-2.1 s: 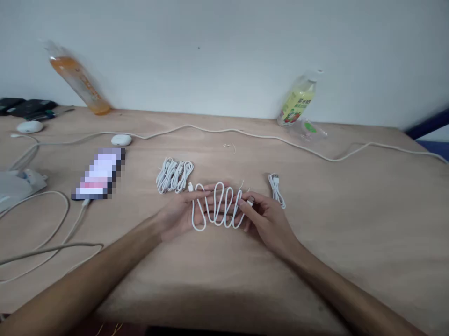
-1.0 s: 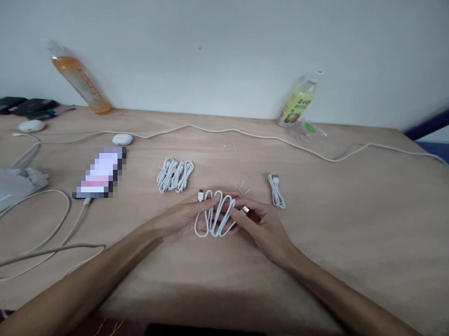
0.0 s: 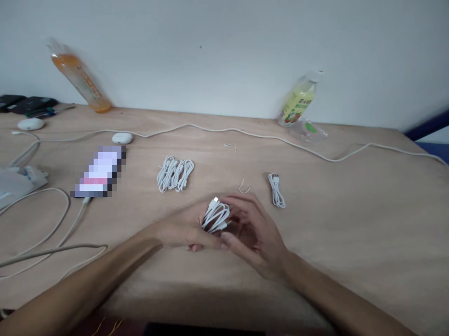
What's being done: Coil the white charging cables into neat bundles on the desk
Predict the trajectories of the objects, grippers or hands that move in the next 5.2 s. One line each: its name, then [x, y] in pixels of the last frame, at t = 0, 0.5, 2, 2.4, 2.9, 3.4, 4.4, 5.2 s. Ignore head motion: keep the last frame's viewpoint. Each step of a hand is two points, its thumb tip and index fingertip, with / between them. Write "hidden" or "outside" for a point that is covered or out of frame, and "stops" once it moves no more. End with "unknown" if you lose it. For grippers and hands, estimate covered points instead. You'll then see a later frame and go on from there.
white USB charging cable: [216, 216] [222, 249] [233, 228] [241, 222] stops
left hand: [233, 251]/[239, 230] [245, 303]/[232, 275] [236, 211]/[230, 237] [240, 227]/[240, 229] [238, 222]/[240, 208] [233, 217]/[234, 215] [240, 227]/[235, 219] [224, 222]/[231, 224]
right hand: [223, 235]/[220, 202] [215, 261]/[213, 232] [234, 218]/[231, 224] [245, 208]/[255, 234] [240, 202]/[244, 224] [235, 204]/[245, 229] [239, 204]/[251, 228] [239, 205]/[248, 230]

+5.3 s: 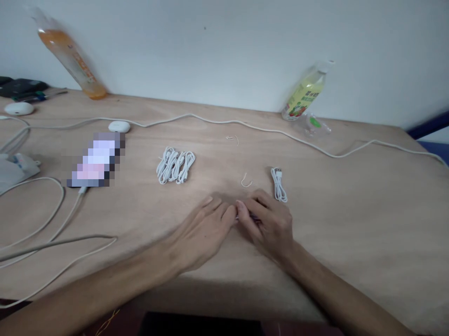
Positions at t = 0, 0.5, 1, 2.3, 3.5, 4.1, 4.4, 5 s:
white USB charging cable: [238, 217] [240, 218] [239, 219] [244, 208] [238, 221] [240, 217] [245, 215] [239, 216]
left hand: [228, 220]/[234, 222] [240, 221]/[237, 218] [240, 219]/[232, 225] [237, 208]/[243, 190] [236, 218]/[233, 220] [236, 215]/[235, 214] [233, 212]/[240, 201] [241, 218]/[234, 218]
right hand: [240, 201]/[242, 220] [243, 198]/[244, 225] [235, 199]/[241, 229] [255, 191]/[254, 215] [237, 199]/[242, 228] [243, 197]/[251, 225] [241, 195]/[252, 221] [238, 197]/[254, 222]

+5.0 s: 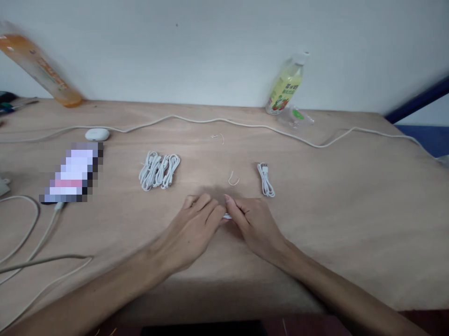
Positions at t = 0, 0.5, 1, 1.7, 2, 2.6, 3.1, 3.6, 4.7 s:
white USB charging cable: [227, 217] [223, 220] [223, 222] [223, 214] [215, 187] [210, 180] [208, 180] [219, 195] [218, 190]
white twist tie: [232, 180] [232, 180] [232, 180] [232, 180] [232, 180] [232, 181] [215, 200] stops
left hand: [228, 219]/[223, 219] [226, 223]/[224, 221] [225, 223]/[225, 229] [223, 217]/[221, 221] [206, 197]/[207, 208] [205, 185]/[200, 208] [203, 188]/[199, 209] [208, 206]/[210, 221] [213, 199]/[214, 221]
right hand: [225, 198]/[242, 222] [222, 200]/[230, 228] [223, 201]/[228, 226] [223, 198]/[226, 220] [243, 181]/[236, 174] [236, 183]/[232, 185] [226, 205]/[220, 210] [224, 204]/[220, 208] [222, 202]/[218, 205]

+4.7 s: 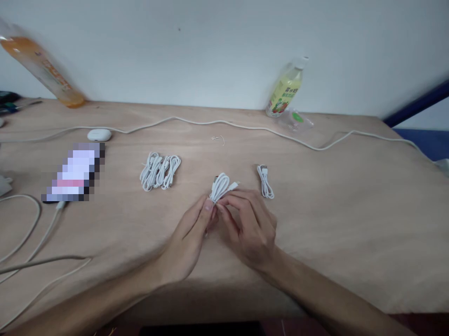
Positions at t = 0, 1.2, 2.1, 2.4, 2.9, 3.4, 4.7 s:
white USB charging cable: [218, 191] [218, 192] [220, 192] [221, 194] [222, 201] [219, 203] [225, 213]
white twist tie: [215, 203] [213, 204] [217, 205] [219, 206] [222, 205] [226, 204] [222, 203]
left hand: [213, 200]/[213, 221] [219, 193]/[205, 220] [219, 195]/[210, 219] [221, 197]/[212, 221] [226, 213]/[231, 209] [224, 210]/[224, 214] [222, 215]/[226, 207]
right hand: [222, 203]/[218, 206] [221, 202]/[217, 210] [220, 196]/[225, 212] [223, 200]/[219, 211] [232, 204]/[228, 215] [230, 205]/[221, 213] [226, 199]/[230, 215]

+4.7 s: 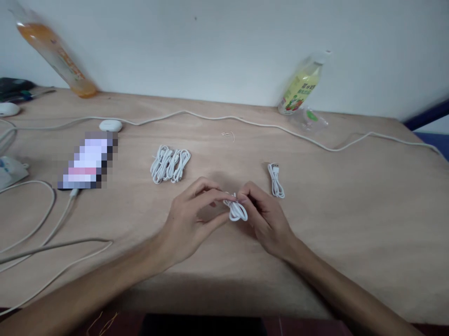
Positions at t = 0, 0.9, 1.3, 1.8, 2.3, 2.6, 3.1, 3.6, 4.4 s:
white USB charging cable: [236, 209] [231, 210] [228, 199] [228, 212] [235, 207] [230, 202] [230, 207] [229, 205] [226, 200]
left hand: [233, 210]/[238, 203] [232, 198]/[234, 198] [231, 203]/[231, 206] [236, 198]/[235, 186] [228, 209]/[238, 200] [233, 211]/[229, 198] [239, 200]/[245, 193] [236, 196]/[242, 192] [231, 192]/[238, 184]
right hand: [237, 195]/[241, 211] [236, 195]/[238, 212] [233, 194]/[238, 211] [231, 201]/[235, 218] [236, 188]/[240, 210] [232, 195]/[238, 212] [235, 197]/[237, 214] [238, 192]/[238, 211] [231, 198]/[234, 196]

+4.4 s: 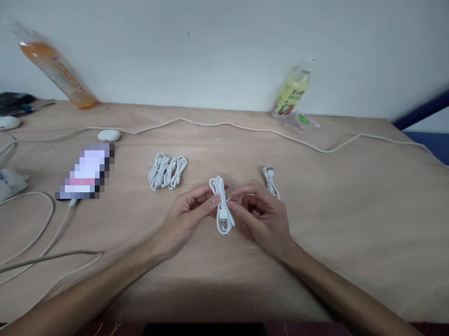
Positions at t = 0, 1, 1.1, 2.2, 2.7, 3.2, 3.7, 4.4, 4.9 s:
white USB charging cable: [222, 205] [222, 206] [222, 205] [231, 195] [227, 193] [229, 198] stops
white twist tie: [225, 203] [226, 204] [225, 201] [230, 195] [227, 193] [229, 198] stops
left hand: [226, 197]/[233, 189] [228, 201]/[232, 187] [226, 199]/[230, 184] [225, 198]/[224, 211] [218, 193]/[221, 188] [221, 196]/[224, 192] stops
right hand: [227, 203]/[229, 201] [226, 204]/[225, 208] [230, 195]/[225, 206] [237, 187]/[240, 191] [235, 191]/[234, 194] [229, 202]/[223, 198] stops

